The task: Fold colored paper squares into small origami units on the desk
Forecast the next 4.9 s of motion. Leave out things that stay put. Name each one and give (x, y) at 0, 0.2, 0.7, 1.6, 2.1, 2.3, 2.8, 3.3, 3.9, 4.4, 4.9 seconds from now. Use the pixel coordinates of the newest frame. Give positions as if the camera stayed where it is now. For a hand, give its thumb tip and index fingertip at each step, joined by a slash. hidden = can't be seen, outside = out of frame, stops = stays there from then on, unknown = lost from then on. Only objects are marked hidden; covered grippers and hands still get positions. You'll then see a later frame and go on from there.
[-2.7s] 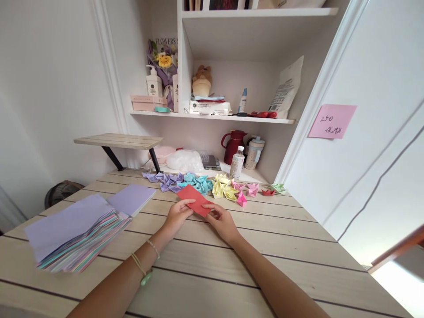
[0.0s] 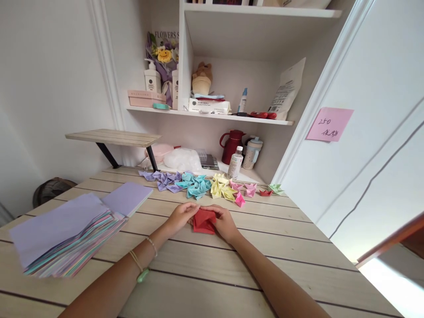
red paper square: (204, 221) (201, 220) (197, 221) (203, 214) (202, 212) (198, 212) (198, 210) (198, 209) (201, 215) (200, 217) (198, 212)
left hand: (199, 208)/(201, 209) (200, 211)/(198, 207) (198, 209)/(197, 209) (198, 212)/(197, 207) (199, 214)/(199, 205) (200, 217)/(199, 205) (195, 208)/(194, 208) (199, 211)/(199, 206) (201, 215)/(202, 213) (199, 212)/(199, 210) (202, 218)/(201, 212)
right hand: (206, 217)/(201, 209) (206, 216)/(201, 203) (204, 225)/(204, 216) (206, 214)/(204, 204) (212, 207)/(206, 201) (207, 211)/(203, 204) (206, 211)/(200, 215) (205, 214)/(201, 207) (208, 218)/(201, 209) (203, 220)/(198, 211) (204, 222)/(197, 208)

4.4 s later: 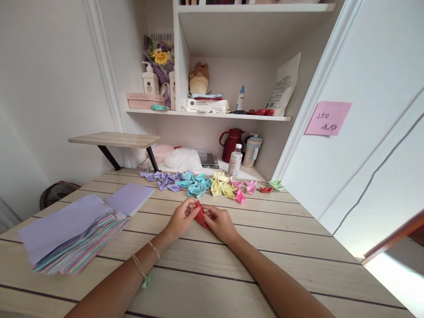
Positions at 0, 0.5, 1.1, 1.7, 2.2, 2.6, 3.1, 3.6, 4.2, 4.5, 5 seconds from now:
left hand: (199, 209)/(199, 207) (203, 215)/(201, 210) (200, 219)/(204, 206) (199, 212)/(201, 203) (197, 208)/(199, 208) (198, 210)/(198, 204) (200, 217)/(199, 205) (199, 212)/(199, 202) (200, 214)/(200, 210) (197, 208)/(199, 207) (202, 214)/(201, 206)
right hand: (203, 217)/(198, 209) (205, 220)/(197, 206) (205, 216)/(200, 211) (208, 210)/(204, 207) (209, 207)/(207, 210) (203, 217)/(203, 205) (200, 221)/(199, 207) (204, 215)/(203, 201) (203, 215)/(197, 208) (203, 213)/(196, 207) (209, 209)/(206, 205)

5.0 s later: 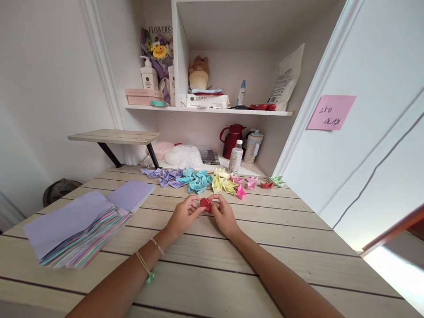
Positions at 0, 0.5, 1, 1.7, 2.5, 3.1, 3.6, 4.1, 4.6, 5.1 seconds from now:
red paper square: (205, 205) (206, 209) (204, 208) (199, 207) (201, 207) (202, 206) (196, 205) (206, 194) (239, 184) (264, 189)
left hand: (203, 209)/(202, 201) (202, 207)/(198, 200) (209, 216)/(209, 208) (196, 212)/(204, 207) (197, 211)/(203, 206) (204, 214)/(205, 204) (199, 203)/(196, 204) (196, 199)/(195, 196) (195, 197)/(199, 203) (200, 203)/(203, 209)
right hand: (210, 204)/(207, 201) (207, 209)/(207, 207) (207, 209)/(205, 205) (207, 209)/(203, 208) (206, 211)/(204, 212) (207, 209)/(204, 209) (202, 216)/(203, 206) (209, 208)/(205, 206) (239, 199)/(237, 198) (280, 206)/(274, 205)

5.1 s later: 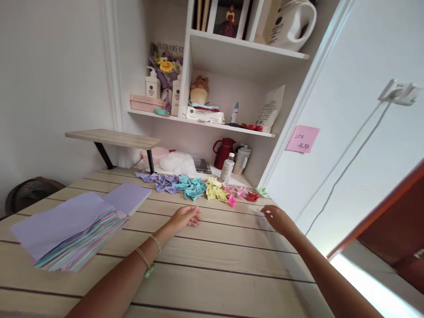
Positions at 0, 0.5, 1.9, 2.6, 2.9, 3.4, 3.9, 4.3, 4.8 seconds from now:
lavender paper square: (127, 197) (127, 197) (202, 216) (201, 207) (201, 206) (207, 207) (197, 202) (190, 203) (189, 198)
right hand: (266, 214)/(261, 213) (115, 229)/(109, 212) (217, 216)/(211, 213) (213, 216)/(212, 208) (213, 222)/(211, 213) (216, 217)/(213, 222) (210, 226)/(203, 212) (206, 228)/(203, 222) (204, 220)/(203, 219)

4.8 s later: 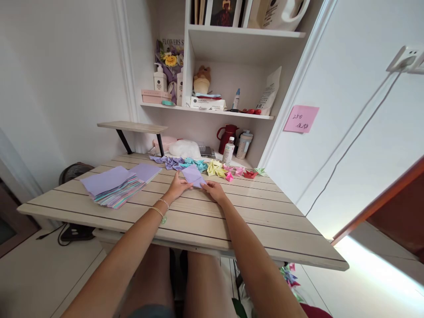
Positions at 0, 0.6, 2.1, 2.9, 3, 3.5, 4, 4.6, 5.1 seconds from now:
lavender paper square: (193, 176) (201, 189) (198, 181) (199, 180) (198, 178) (198, 179) (199, 182) (201, 188) (194, 190)
left hand: (193, 185)/(188, 174) (198, 187)/(195, 191) (198, 186)/(195, 179) (198, 185)/(197, 177) (197, 184)/(197, 179) (196, 181)/(196, 185) (196, 181)/(196, 183) (197, 180)/(198, 184) (196, 183)/(194, 181)

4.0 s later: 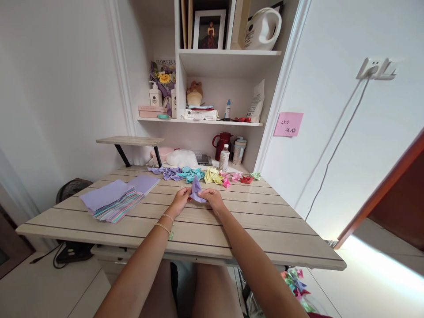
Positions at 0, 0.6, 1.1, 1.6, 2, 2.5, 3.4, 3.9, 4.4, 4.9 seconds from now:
lavender paper square: (197, 191) (199, 196) (192, 199) (198, 196) (199, 194) (195, 192) (196, 193) (197, 195) (200, 192) (199, 191)
left hand: (194, 189)/(194, 192) (195, 189)/(196, 193) (194, 192)/(192, 190) (194, 189)/(196, 191) (196, 194)/(195, 192) (197, 193)/(196, 193) (198, 193)/(197, 194) (200, 197)/(200, 195) (198, 192)/(198, 188) (196, 189)/(195, 190)

